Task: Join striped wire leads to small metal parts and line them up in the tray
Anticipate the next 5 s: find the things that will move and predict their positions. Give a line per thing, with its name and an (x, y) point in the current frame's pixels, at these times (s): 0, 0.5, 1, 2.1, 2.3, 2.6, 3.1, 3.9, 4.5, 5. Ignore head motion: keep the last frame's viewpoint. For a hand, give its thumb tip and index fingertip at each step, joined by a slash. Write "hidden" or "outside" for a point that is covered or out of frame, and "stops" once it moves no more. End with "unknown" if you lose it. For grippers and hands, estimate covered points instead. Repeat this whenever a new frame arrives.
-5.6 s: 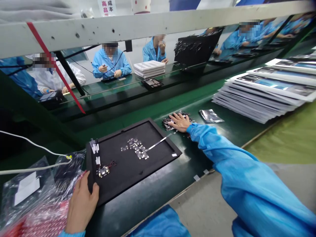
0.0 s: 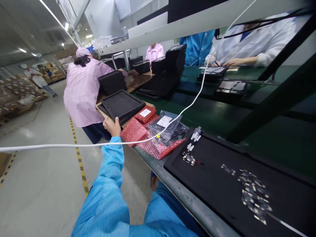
black and white striped lead: (286, 226) (286, 226) (303, 228) (307, 194) outside outside outside (300, 221) (240, 154) (251, 165)
small metal circuit part: hidden hidden (265, 201) (309, 201) (307, 202) (307, 201) (296, 187) (281, 168) (295, 183) (301, 195)
left hand: (119, 118)/(112, 117) (194, 156)/(200, 155) (270, 211)/(270, 201) (312, 202)/(309, 201) (312, 203)/(305, 202) (300, 201)/(299, 203) (295, 205)/(295, 214) (302, 180)/(297, 174) (315, 186)/(293, 176) outside/(300, 192)

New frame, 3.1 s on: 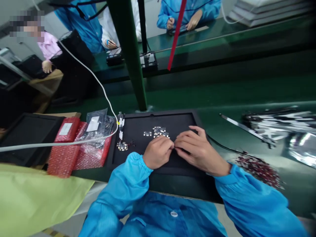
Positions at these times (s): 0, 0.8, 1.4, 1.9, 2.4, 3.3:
black and white striped lead: (188, 128) (187, 140) (154, 120) (162, 123) (166, 124) (169, 126)
small metal circuit part: (164, 136) (155, 129) (163, 134) (169, 138) (171, 139) (172, 141)
left hand: (170, 146)/(172, 151) (163, 130)/(162, 127) (167, 131)/(163, 128) (173, 138)/(169, 135) (173, 140)/(170, 136) (175, 142)/(172, 139)
right hand: (177, 146)/(174, 149) (199, 132)/(199, 132) (186, 140)/(183, 143) (176, 139)/(176, 141) (176, 141)/(176, 144) (176, 142)/(176, 146)

